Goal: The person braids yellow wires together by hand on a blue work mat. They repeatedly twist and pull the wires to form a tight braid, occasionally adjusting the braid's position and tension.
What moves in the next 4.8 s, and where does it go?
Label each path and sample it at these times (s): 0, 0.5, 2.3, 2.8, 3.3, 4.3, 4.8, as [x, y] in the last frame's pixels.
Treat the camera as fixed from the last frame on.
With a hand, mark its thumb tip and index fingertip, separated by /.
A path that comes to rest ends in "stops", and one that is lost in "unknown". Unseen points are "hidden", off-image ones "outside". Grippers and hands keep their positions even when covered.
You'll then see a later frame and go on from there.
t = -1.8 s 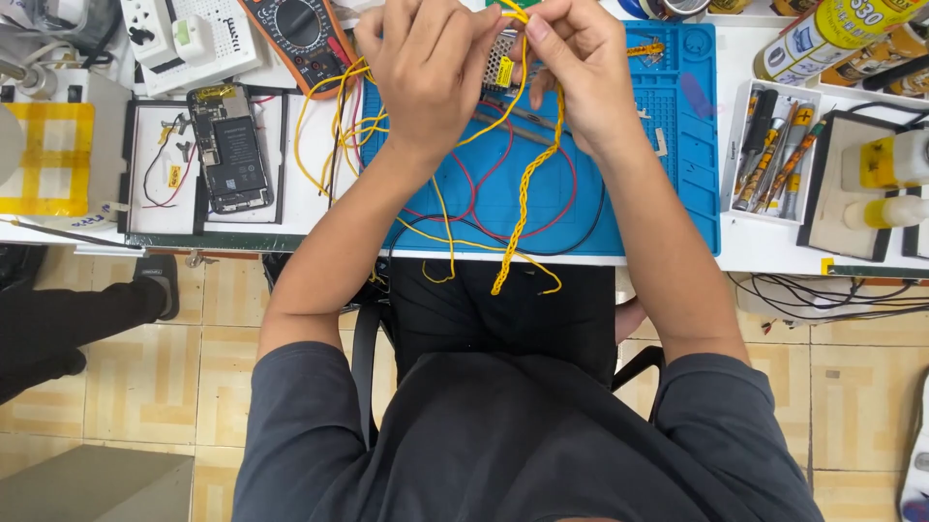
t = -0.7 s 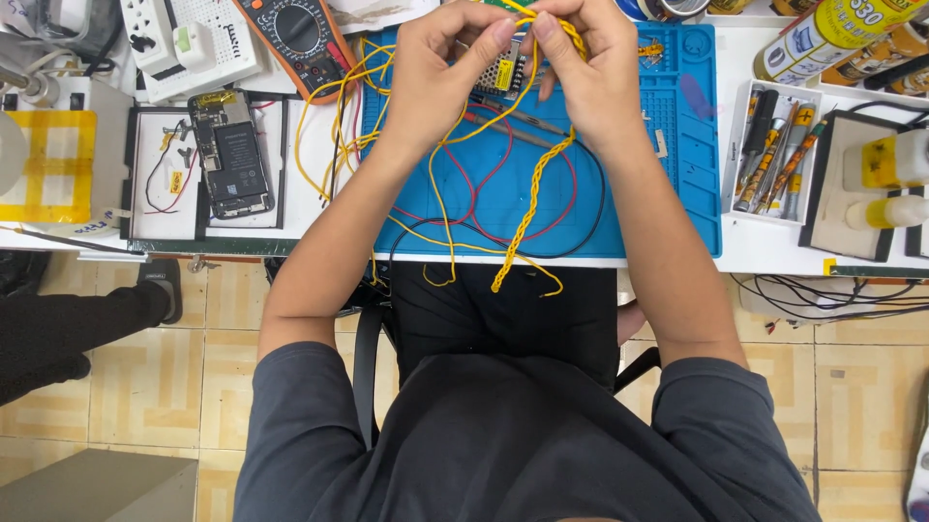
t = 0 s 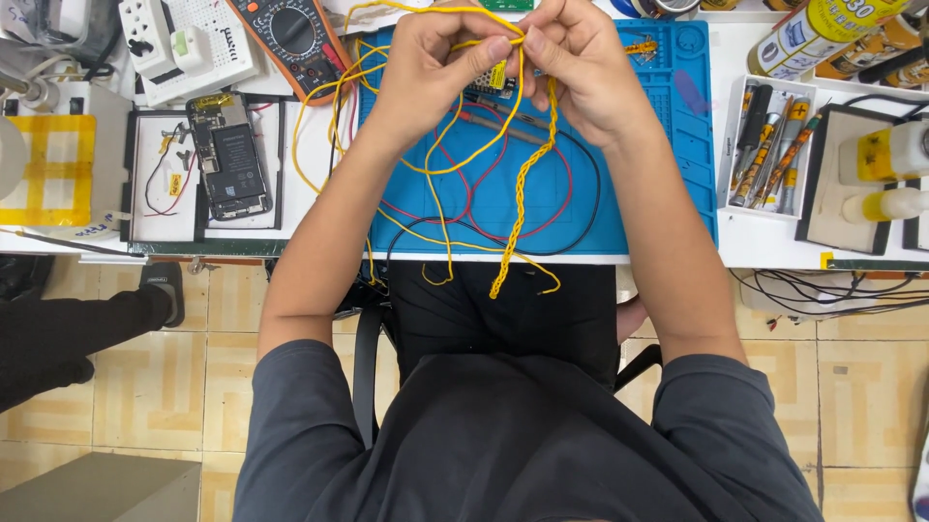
partly braided yellow wires: [521, 39] [518, 20] [518, 91] [531, 72] [519, 35] [507, 34] [511, 22]
left hand: [508, 45]/[516, 38] [506, 27]/[483, 56] outside/[382, 11] [514, 60]/[522, 48] [496, 38]/[506, 22] [488, 29]/[479, 31] [488, 26]/[488, 26]
right hand: [528, 37]/[523, 30] [528, 16]/[525, 5] [521, 70]/[499, 22] [536, 17]/[523, 49] [548, 23]/[521, 4] [518, 42]/[507, 20] [541, 19]/[525, 12]

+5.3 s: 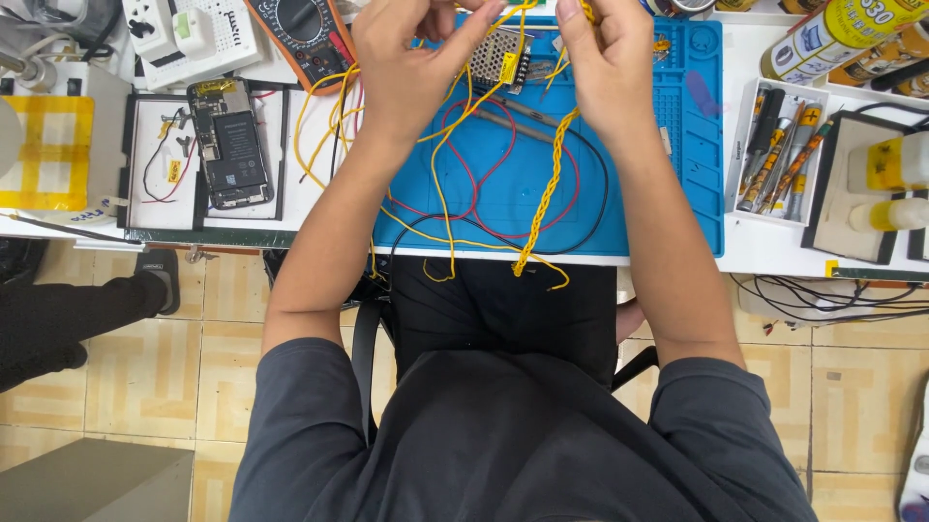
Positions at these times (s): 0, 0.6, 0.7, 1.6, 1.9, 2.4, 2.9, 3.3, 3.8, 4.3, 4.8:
partly braided yellow wires: [523, 9] [524, 11] [523, 9] [546, 30] [542, 27] [549, 58] [523, 41] [532, 17] [531, 36] [537, 28] outside
left hand: [495, 2]/[464, 18] [515, 43]/[517, 38] [515, 47]/[510, 30] [493, 16]/[490, 0] [525, 48]/[530, 21] [524, 59]/[532, 55] [511, 26]/[515, 26] [494, 8]/[495, 3] [495, 15]/[511, 3] [511, 23]/[523, 15] outside/[442, 0]
right hand: [565, 9]/outside [556, 11]/[548, 27] [550, 14]/[540, 4] [536, 39]/[517, 41] [562, 20]/[543, 49] [557, 37]/[547, 73] [529, 39]/[506, 76] [549, 19]/[520, 12] [547, 25]/[521, 41] [555, 19]/[532, 31] outside/[557, 16]

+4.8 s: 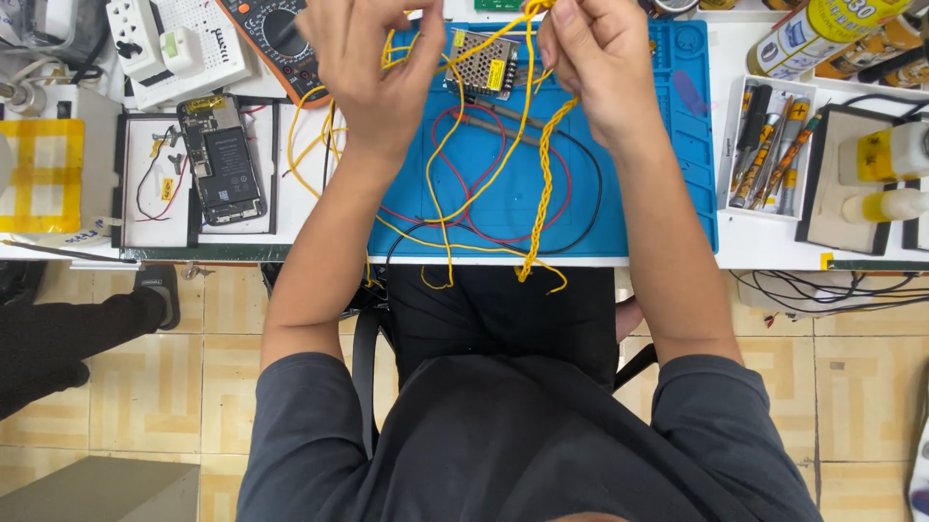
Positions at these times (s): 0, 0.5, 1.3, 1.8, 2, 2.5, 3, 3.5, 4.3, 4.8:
partly braided yellow wires: [533, 9] [521, 24] [526, 37] [520, 44] [528, 57] [521, 34] stops
left hand: outside/[424, 14] [508, 50]/[519, 33] [498, 50]/[511, 25] [499, 53]/[504, 51] [516, 59]/[506, 74] [491, 37]/[494, 48] [500, 48]/[507, 35] [501, 51]/[515, 33] [489, 34]/[503, 21] [494, 46]/[504, 25]
right hand: [561, 4]/[540, 24] [544, 10]/[533, 30] [543, 34]/[524, 50] [529, 41]/[532, 53] [516, 54]/[534, 70] [522, 33]/[518, 16] [532, 24]/[518, 21] [536, 21]/[528, 35] [534, 18]/[528, 26] [535, 23]/[528, 37]

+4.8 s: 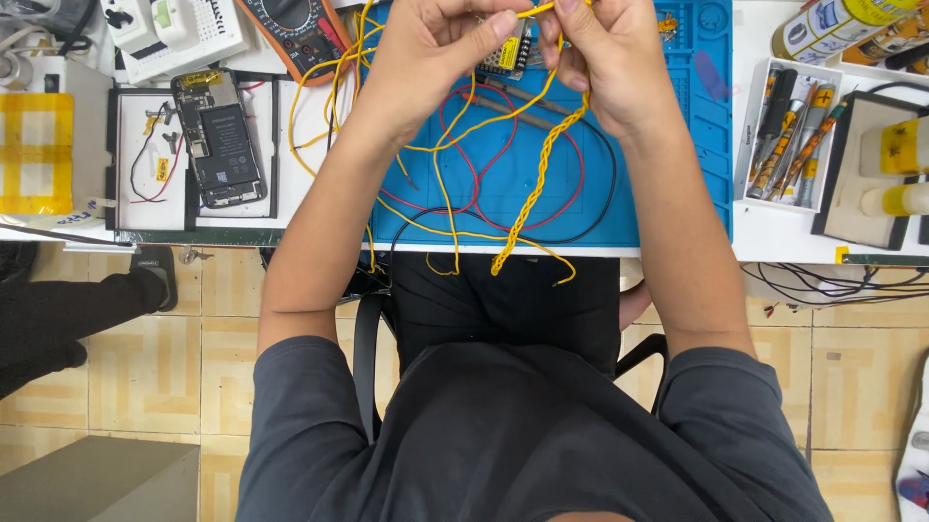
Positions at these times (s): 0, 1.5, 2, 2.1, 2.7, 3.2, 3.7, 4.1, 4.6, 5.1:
partly braided yellow wires: [549, 7] [518, 26] [519, 24] [518, 24] [582, 32] [551, 48] [530, 66] [524, 51] [508, 64] [511, 62]
left hand: [512, 22]/[524, 0] outside [503, 1]/[488, 3] [503, 2]/[488, 1] [446, 33]/[445, 43] [455, 108]/[428, 69] [553, 139]/[552, 120] [578, 150]/[535, 116] [529, 99]/[500, 85] [504, 82]/[496, 69]
right hand: outside/[547, 13] [522, 25]/[505, 26] [527, 27]/[512, 41] [519, 31]/[512, 52] [576, 22]/[581, 52] [564, 29]/[525, 40] [519, 27]/[525, 50] [526, 28]/[518, 40] [510, 48]/[506, 54] [503, 54]/[507, 62]

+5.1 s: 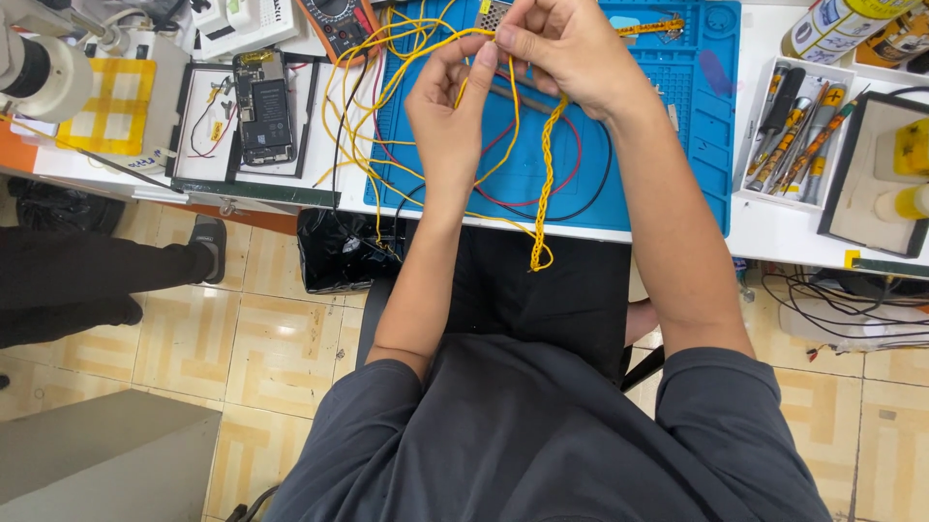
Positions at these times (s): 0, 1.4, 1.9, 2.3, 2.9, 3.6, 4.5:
partly braided yellow wires: [501, 38] [520, 26] [530, 32] [516, 19] [511, 66] [500, 62] [489, 70]
left hand: [490, 53]/[487, 42] [518, 70]/[527, 56] [508, 75]/[506, 73] [498, 78]/[489, 87] [205, 214]/[242, 226] [476, 121]/[478, 93] [430, 63]/[428, 56]
right hand: [496, 31]/[501, 40] [518, 8]/[522, 27] [535, 2]/[515, 29] [524, 8]/[512, 8] [516, 42]/[512, 51] [507, 42]/[493, 56] [483, 69]/[487, 112]

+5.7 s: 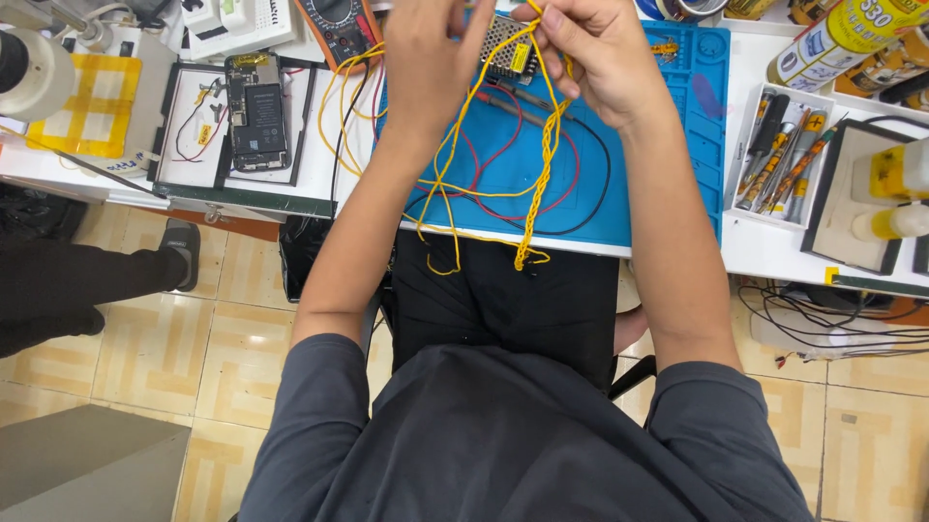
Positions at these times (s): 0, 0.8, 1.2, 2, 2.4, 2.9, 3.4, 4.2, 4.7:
partly braided yellow wires: [534, 23] [522, 21] [513, 28] [528, 49] [531, 48] [523, 51] [484, 72] [530, 108] [591, 104]
left hand: outside/[471, 28] [535, 63]/[522, 40] [499, 39]/[489, 44] [526, 32]/[491, 35] [524, 46]/[521, 51] [504, 16]/[500, 30] [465, 45]/[440, 53] outside/[313, 8] [242, 75]/[244, 102]
right hand: [541, 18]/[516, 15] [528, 19]/[512, 8] [524, 26]/[505, 10] [532, 17]/[527, 44] [524, 21]/[529, 62] [525, 18]/[516, 48] [485, 76]/[491, 106] [536, 91]/[519, 123] [604, 99]/[618, 127]

